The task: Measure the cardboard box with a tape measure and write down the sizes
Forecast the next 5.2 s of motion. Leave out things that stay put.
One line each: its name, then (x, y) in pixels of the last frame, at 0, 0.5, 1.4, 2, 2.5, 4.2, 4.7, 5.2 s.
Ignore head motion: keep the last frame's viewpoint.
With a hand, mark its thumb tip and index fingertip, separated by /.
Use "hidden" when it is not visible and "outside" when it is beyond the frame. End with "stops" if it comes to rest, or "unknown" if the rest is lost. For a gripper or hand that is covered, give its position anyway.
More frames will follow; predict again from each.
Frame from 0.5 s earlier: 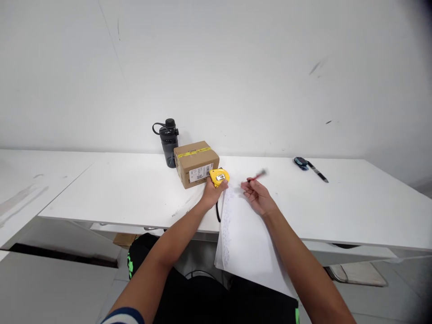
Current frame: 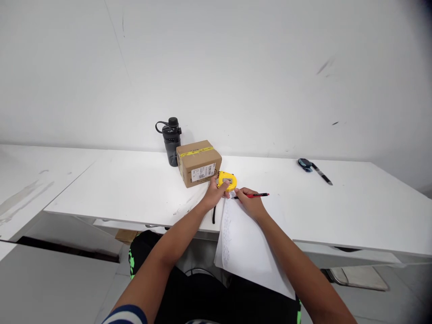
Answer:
small cardboard box with yellow tape and white labels: (198, 163) (198, 163) (198, 163) (198, 163) (198, 163) (196, 172) (189, 204) (199, 207)
yellow tape measure: (227, 181) (227, 182) (227, 182) (227, 182) (227, 182) hidden (228, 166) (183, 182)
red and black pen: (252, 195) (252, 197) (254, 196) (255, 196) (258, 195) hidden (235, 186) (235, 186)
left hand: (230, 180)/(223, 178) (230, 180)/(221, 177) (228, 182)/(220, 175) (227, 181)/(221, 171) (227, 181)/(221, 172) (197, 184)/(198, 158) (171, 202)/(163, 178) (177, 199)/(172, 184)

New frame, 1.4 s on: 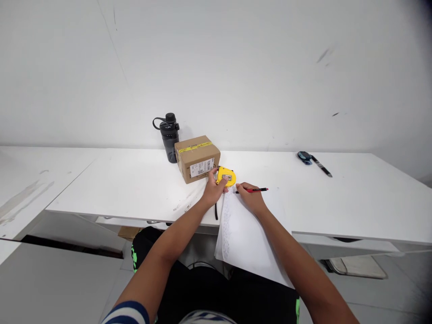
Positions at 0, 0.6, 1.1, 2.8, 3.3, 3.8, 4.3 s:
small cardboard box with yellow tape and white labels: (197, 158) (197, 158) (197, 158) (195, 168) (188, 199) (199, 202) (199, 195)
yellow tape measure: (226, 176) (226, 176) (226, 177) hidden (226, 161) (182, 177) (237, 184)
red and black pen: (253, 190) (255, 190) (257, 188) hidden (233, 181) stops
left hand: (227, 176)/(219, 170) (226, 176)/(220, 166) (226, 176)/(220, 167) (196, 179)/(196, 154) (170, 197)/(161, 174) (176, 194)/(171, 180) (176, 193)/(171, 180)

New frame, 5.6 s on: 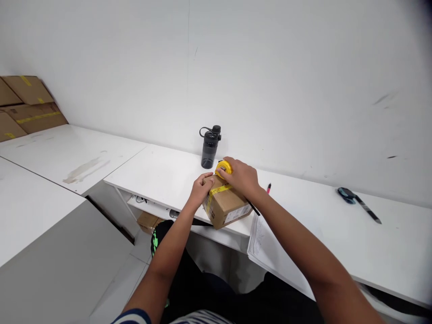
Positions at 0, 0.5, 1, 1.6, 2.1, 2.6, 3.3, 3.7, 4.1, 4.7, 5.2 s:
small cardboard box with yellow tape and white labels: (226, 202) (228, 199) (228, 199) (228, 198) (227, 196) (217, 196) (218, 201) (219, 197) (215, 195) (217, 201) (221, 196)
yellow tape measure: (223, 168) (255, 196) (257, 202) (263, 200) (269, 186) (241, 184) (205, 174) (238, 182) (271, 187) (203, 174) (251, 190)
left hand: (213, 178)/(213, 172) (215, 179)/(217, 175) (215, 179)/(218, 175) (215, 179)/(217, 175) (205, 182)/(207, 176) (193, 189)/(190, 185) (204, 186)/(198, 173) (204, 187)/(199, 175) (202, 184)/(200, 174) (203, 186)/(196, 173) (203, 187)/(200, 176)
right hand: (221, 168)/(225, 159) (249, 195)/(250, 185) (255, 202)/(255, 192) (258, 200)/(263, 188) (266, 185)/(279, 174) (240, 180)/(247, 169) (205, 176)/(200, 163) (237, 187)/(233, 172) (267, 192)/(262, 177) (205, 175)/(201, 165) (251, 196)/(247, 181)

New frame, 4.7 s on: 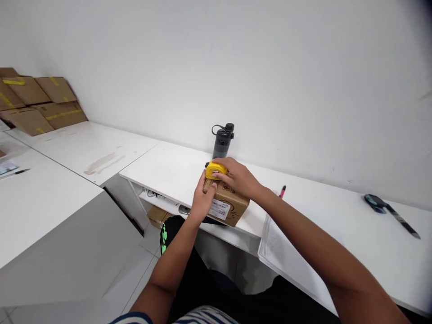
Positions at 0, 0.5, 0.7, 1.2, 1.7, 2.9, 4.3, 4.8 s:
small cardboard box with yellow tape and white labels: (227, 199) (232, 194) (227, 193) (228, 195) (226, 202) (236, 168) stops
yellow tape measure: (215, 171) (265, 189) (267, 186) (247, 180) (222, 172) (271, 201) hidden hidden
red and black pen: (282, 192) (282, 192) (282, 192) (282, 192) (282, 192) (284, 189) (307, 204) (307, 204)
left hand: (214, 183)/(207, 170) (214, 184)/(211, 173) (214, 182)/(210, 171) (214, 183)/(211, 171) (213, 184)/(210, 172) (281, 210)/(277, 199) unknown
right hand: (217, 172)/(213, 161) (264, 195)/(261, 179) (270, 195)/(265, 180) (247, 185)/(242, 170) (228, 180)/(229, 160) (284, 183)/(289, 181) (287, 195)/(285, 203) (288, 196)/(285, 203)

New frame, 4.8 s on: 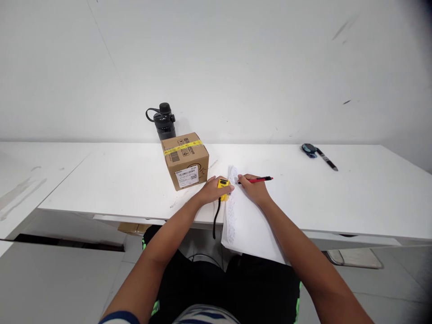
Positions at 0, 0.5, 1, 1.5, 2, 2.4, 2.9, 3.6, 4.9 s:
yellow tape measure: hidden (224, 188) (225, 190) (225, 190) (223, 191) (214, 206) (206, 241) (237, 257) (234, 255)
red and black pen: (256, 180) (258, 179) (258, 179) (259, 180) (263, 180) (234, 187) (235, 200) stops
right hand: (239, 176)/(239, 184) (241, 176)/(240, 183) (242, 176)/(241, 183) (243, 176)/(243, 184) (251, 171)/(247, 180) (234, 178)/(233, 169) (221, 243)/(206, 208) (250, 234)/(231, 212) (247, 265)/(220, 226)

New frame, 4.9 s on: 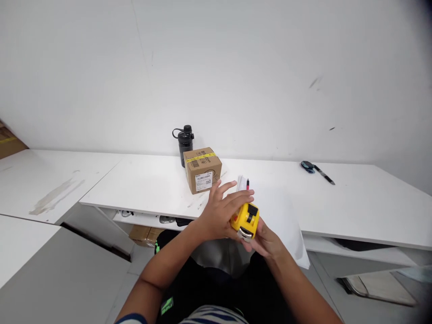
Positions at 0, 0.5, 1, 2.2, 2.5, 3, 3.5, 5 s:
small cardboard box with yellow tape and white labels: (203, 169) (202, 169) (203, 190) (203, 190) (203, 190) (203, 190) (203, 190) (186, 207)
yellow tape measure: (246, 221) (265, 222) (239, 179) (240, 175) (239, 194) (211, 209) (210, 197) (174, 182)
left hand: (257, 251)/(253, 199) (202, 178)/(201, 155) (200, 172)/(208, 175) (193, 176)/(185, 184) (188, 164)/(185, 171) (210, 159)/(205, 165) (208, 156)/(205, 163) (171, 192)/(172, 183)
right hand: (254, 221)/(235, 206) (273, 223)/(265, 221) (231, 189)/(239, 173) (236, 182)/(240, 167) (231, 203)/(239, 174) (196, 210)/(204, 194) (203, 202)/(208, 184) (176, 188)/(168, 168)

